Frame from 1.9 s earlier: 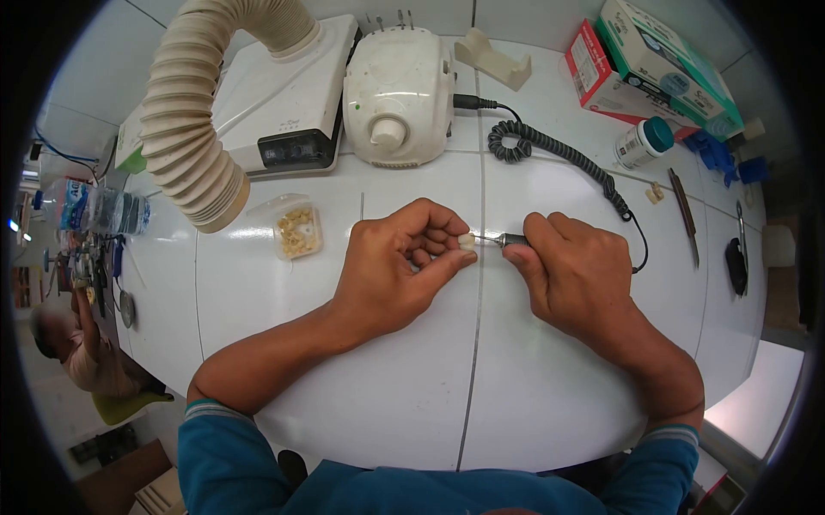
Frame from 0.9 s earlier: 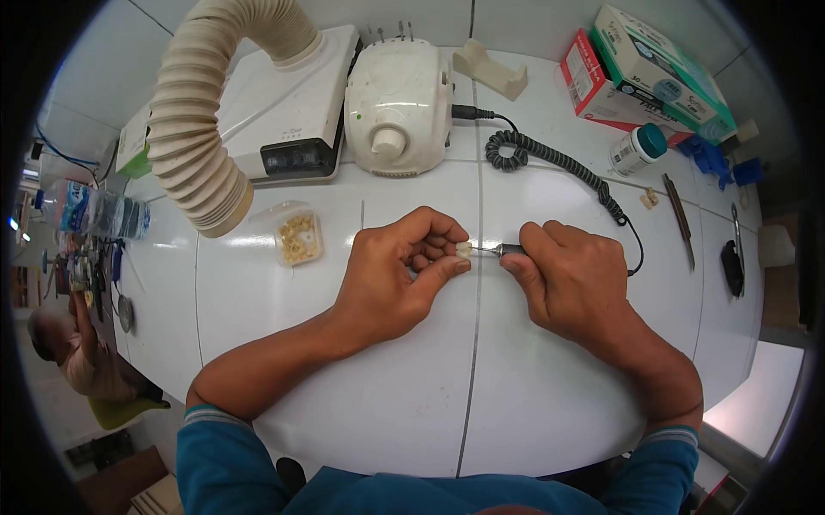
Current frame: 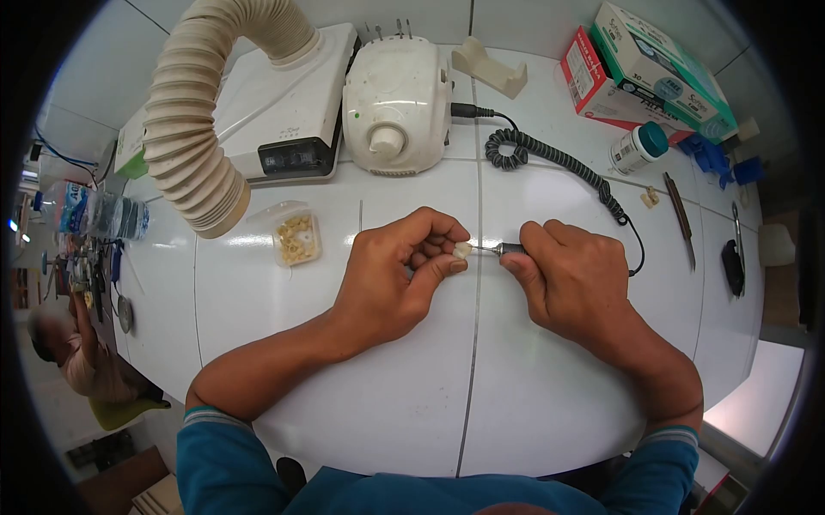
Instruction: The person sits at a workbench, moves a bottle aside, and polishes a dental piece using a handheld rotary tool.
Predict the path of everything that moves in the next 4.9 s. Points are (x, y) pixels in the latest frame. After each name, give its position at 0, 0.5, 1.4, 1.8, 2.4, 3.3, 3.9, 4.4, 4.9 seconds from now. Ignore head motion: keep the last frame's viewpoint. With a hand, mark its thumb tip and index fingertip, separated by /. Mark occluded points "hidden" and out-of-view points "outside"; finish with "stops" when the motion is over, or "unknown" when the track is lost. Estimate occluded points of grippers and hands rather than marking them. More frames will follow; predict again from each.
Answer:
left hand: (451, 260)/(458, 240) (452, 261)/(454, 239) (466, 268)/(458, 249) stops

